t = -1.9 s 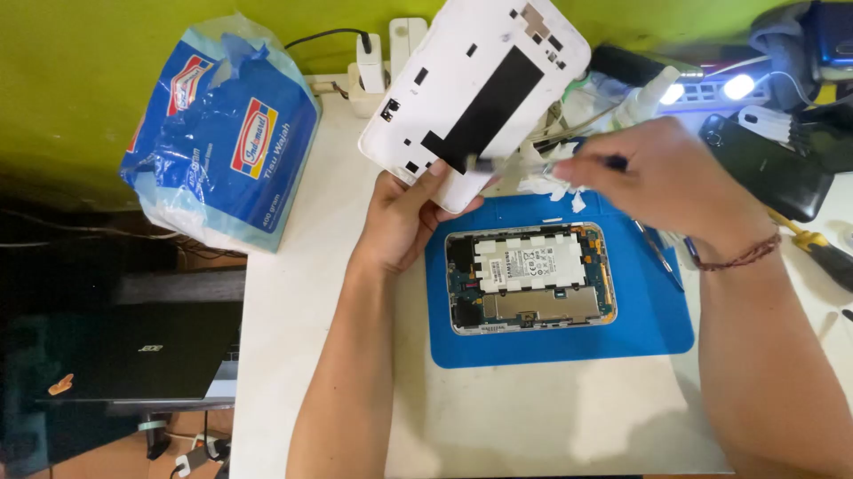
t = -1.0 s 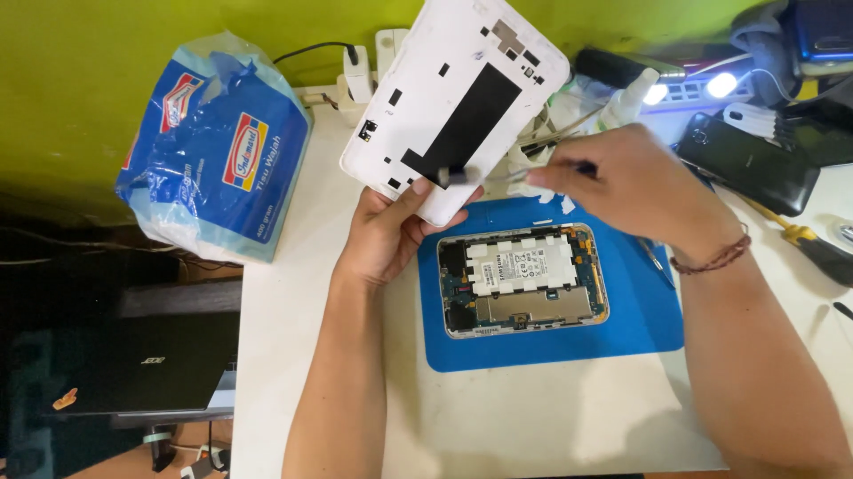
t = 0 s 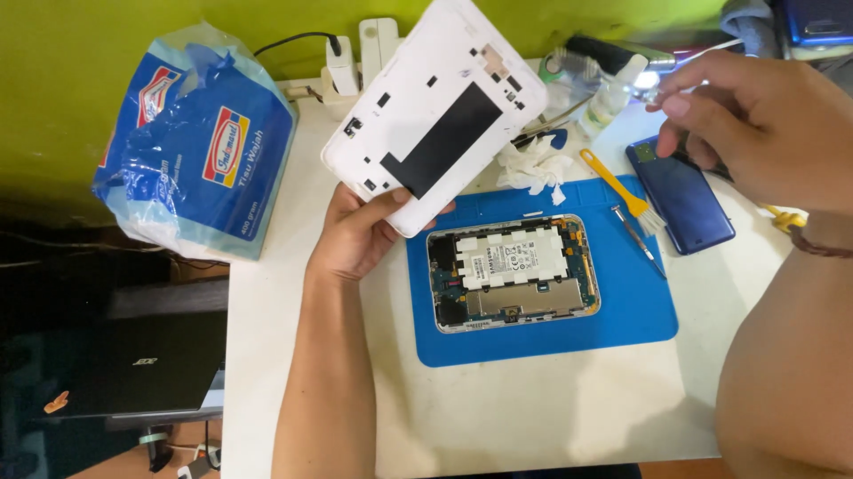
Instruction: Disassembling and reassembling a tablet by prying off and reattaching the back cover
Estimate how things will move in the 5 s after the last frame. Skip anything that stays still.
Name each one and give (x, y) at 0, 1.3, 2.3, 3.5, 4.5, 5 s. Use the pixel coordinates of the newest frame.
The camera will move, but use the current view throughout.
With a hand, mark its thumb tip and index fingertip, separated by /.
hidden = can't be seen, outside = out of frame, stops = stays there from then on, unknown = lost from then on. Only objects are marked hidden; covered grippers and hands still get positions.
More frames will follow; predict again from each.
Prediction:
white tablet back cover: (435, 117) (440, 145) (477, 134) (484, 155) (498, 188) (508, 181)
crumpled white tissue: (533, 165) (556, 155) (455, 176) (460, 176) (469, 177) (431, 227)
left hand: (409, 199)/(410, 148) (398, 188)/(396, 157) (427, 170)/(449, 159) (425, 183)/(452, 176) (462, 209)/(464, 208) (433, 201)/(458, 218)
right hand: (675, 95)/(660, 107) (560, 144)/(557, 147) (445, 210)/(440, 212) (455, 187)/(461, 164) (489, 139)/(502, 153) (436, 201)/(449, 211)

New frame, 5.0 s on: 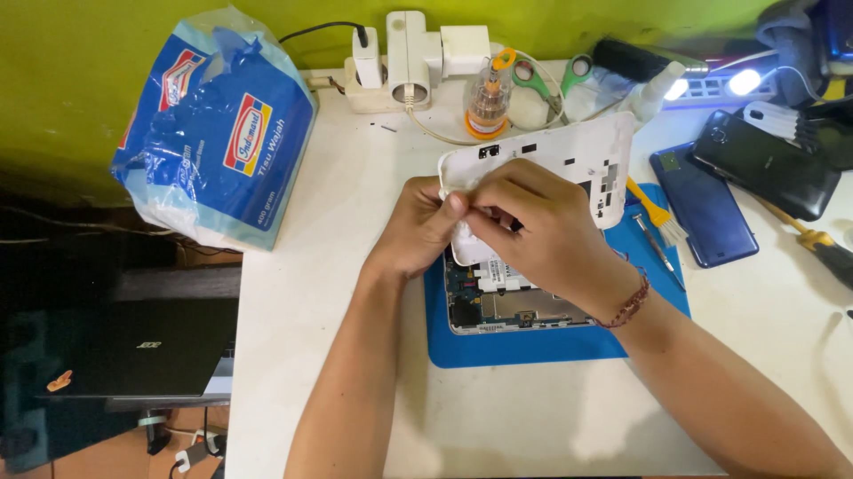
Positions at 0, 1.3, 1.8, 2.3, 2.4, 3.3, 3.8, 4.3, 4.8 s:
white tablet back cover: (537, 184) (522, 169) (483, 137) (415, 115) (416, 116) (463, 138) (475, 142) (468, 136) (486, 200)
crumpled white tissue: (469, 229) (465, 227) (556, 147) (588, 95) (570, 114) hidden hidden hidden (544, 102)
left hand: (460, 200)/(482, 219) (429, 171)/(422, 215) (399, 149)/(436, 159) (316, 142)/(358, 109) (318, 141)/(360, 108) (367, 150)/(410, 142) (396, 152)/(420, 160) (384, 148)/(417, 152) (444, 197)/(462, 192)
right hand: (464, 201)/(477, 212) (467, 200)/(475, 199) (561, 108)/(569, 103) (620, 82)/(633, 77) (597, 108)/(608, 102) (608, 86)/(552, 86) (559, 113)/(539, 107) (522, 160)/(529, 163) (551, 111)/(539, 154)

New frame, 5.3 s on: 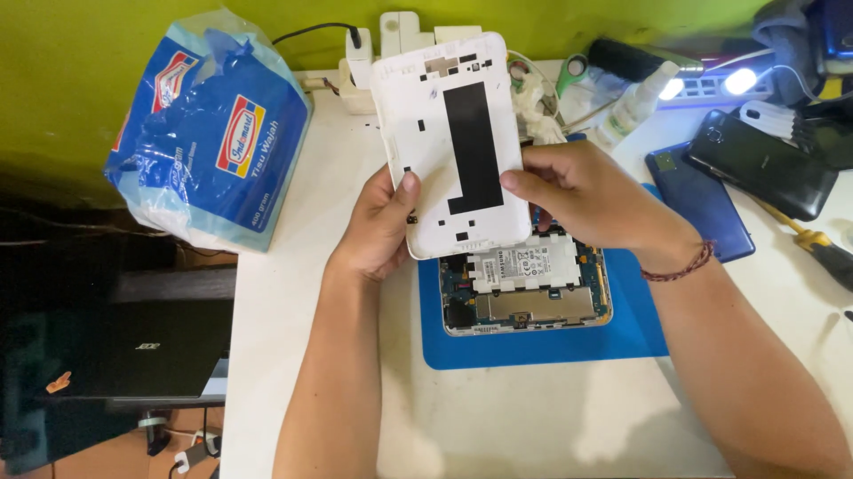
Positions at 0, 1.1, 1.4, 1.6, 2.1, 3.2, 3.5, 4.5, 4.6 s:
white tablet back cover: (452, 146) (501, 86) (471, 174) (475, 148) (466, 171) (459, 169) stops
left hand: (414, 178)/(436, 157) (325, 146)/(437, 174) (348, 144)/(412, 137) (386, 166)/(393, 134) (381, 175)/(386, 141) stops
right hand: (503, 181)/(519, 211) (605, 90)/(588, 91) (522, 164)/(513, 166) (536, 143)/(550, 99) (567, 213)/(558, 211) (548, 215)/(548, 210) (548, 218)/(547, 209) (563, 225)/(563, 214) (563, 227)/(560, 219)

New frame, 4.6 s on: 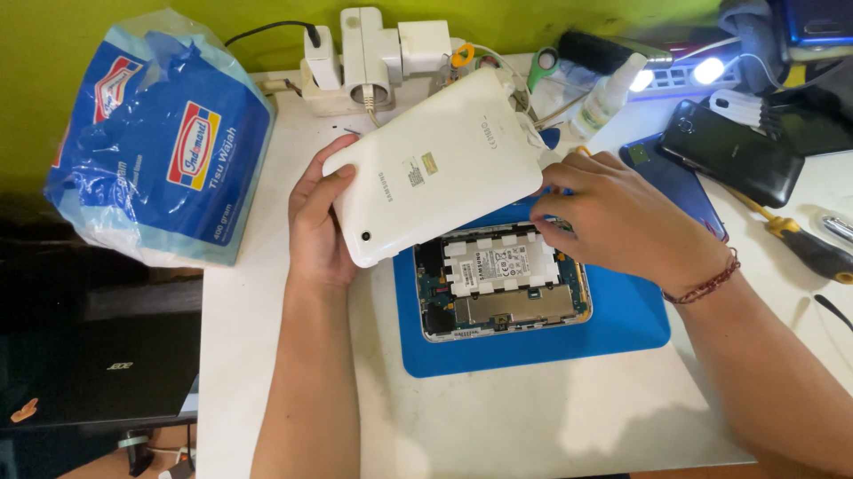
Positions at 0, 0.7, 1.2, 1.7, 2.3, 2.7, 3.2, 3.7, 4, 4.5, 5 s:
right hand: (542, 225)/(539, 217) (534, 229)/(527, 220) (524, 229)/(523, 217) (524, 225)/(527, 216) (531, 222)/(534, 210) (530, 216)/(532, 208) (529, 217)/(528, 213) (533, 216)/(527, 210) (531, 218)/(533, 214) (528, 209)/(536, 210) (529, 205)/(536, 205)

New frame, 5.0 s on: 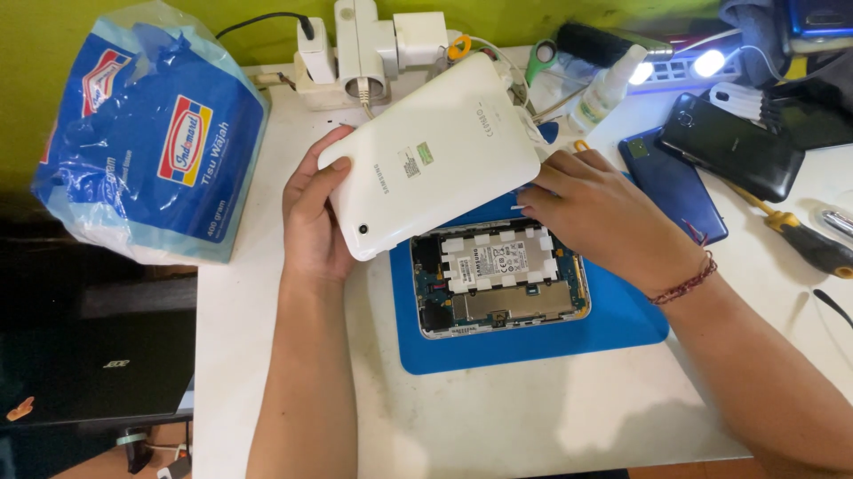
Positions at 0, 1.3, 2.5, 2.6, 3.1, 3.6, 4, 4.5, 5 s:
right hand: (529, 200)/(536, 200) (536, 208)/(534, 206) (531, 216)/(521, 218) (531, 214)/(523, 215) (525, 217)/(521, 215) (524, 215)/(522, 212) (522, 212)/(517, 209) (531, 204)/(523, 208) (535, 201)/(518, 202)

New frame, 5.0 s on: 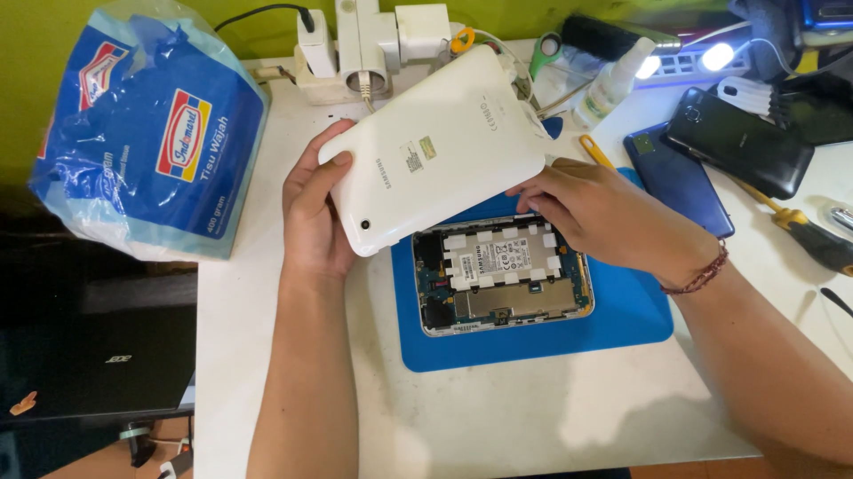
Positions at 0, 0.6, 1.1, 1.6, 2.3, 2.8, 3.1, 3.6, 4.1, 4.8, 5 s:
white tablet back cover: (432, 152) (458, 172) (508, 263) (541, 159) (509, 266) (510, 274) (511, 271) (513, 272) (514, 274) stops
left hand: (348, 161)/(349, 127) (376, 170)/(378, 138) (419, 186)/(460, 156) (450, 213)/(469, 177) (446, 204)/(429, 250) (454, 207)/(451, 245) (446, 198)/(385, 228) (431, 189)/(416, 222) (428, 187)/(418, 218) (430, 192)/(404, 237) (452, 202)/(453, 210)
right hand: (537, 199)/(520, 200) (579, 160)/(537, 135) (588, 226)/(570, 203) (621, 220)/(602, 147) (560, 325)/(584, 168) (541, 336)/(545, 209) (538, 334)/(542, 211) (537, 338)/(532, 219) stops

